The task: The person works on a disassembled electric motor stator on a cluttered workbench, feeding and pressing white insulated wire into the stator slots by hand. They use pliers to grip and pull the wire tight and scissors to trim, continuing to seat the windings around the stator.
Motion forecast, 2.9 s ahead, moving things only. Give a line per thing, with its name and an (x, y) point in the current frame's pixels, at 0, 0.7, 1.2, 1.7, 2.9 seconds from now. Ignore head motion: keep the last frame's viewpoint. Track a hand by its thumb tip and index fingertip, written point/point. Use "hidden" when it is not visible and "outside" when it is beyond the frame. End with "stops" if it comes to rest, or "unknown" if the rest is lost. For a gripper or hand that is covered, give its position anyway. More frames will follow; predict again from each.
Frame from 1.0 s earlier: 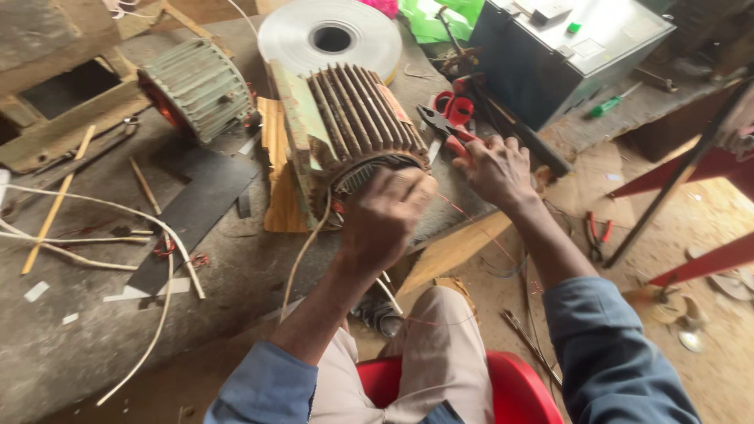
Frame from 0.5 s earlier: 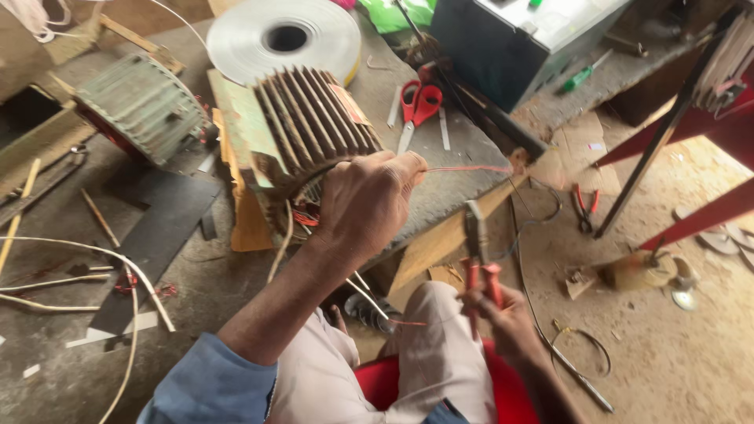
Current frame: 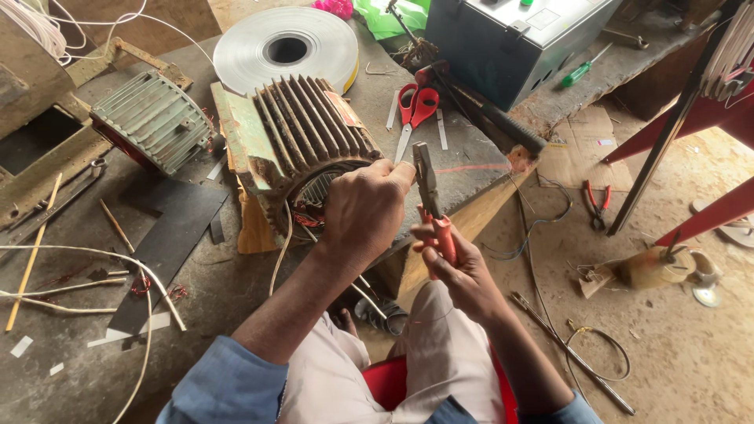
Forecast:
large red-handled pliers: (436, 216) (436, 223) (447, 210) (470, 175) (438, 157)
thin copper wire piece: (464, 168) (496, 183) (429, 69) hidden hidden
left hand: (398, 181)/(404, 176) (440, 162)/(443, 164) (407, 113)/(408, 112) (442, 170)/(462, 175) (413, 403)/(417, 395)
right hand: (428, 253)/(420, 228) (425, 235)/(437, 226) (447, 249)/(447, 220) (444, 179)/(450, 154) (444, 394)/(442, 372)

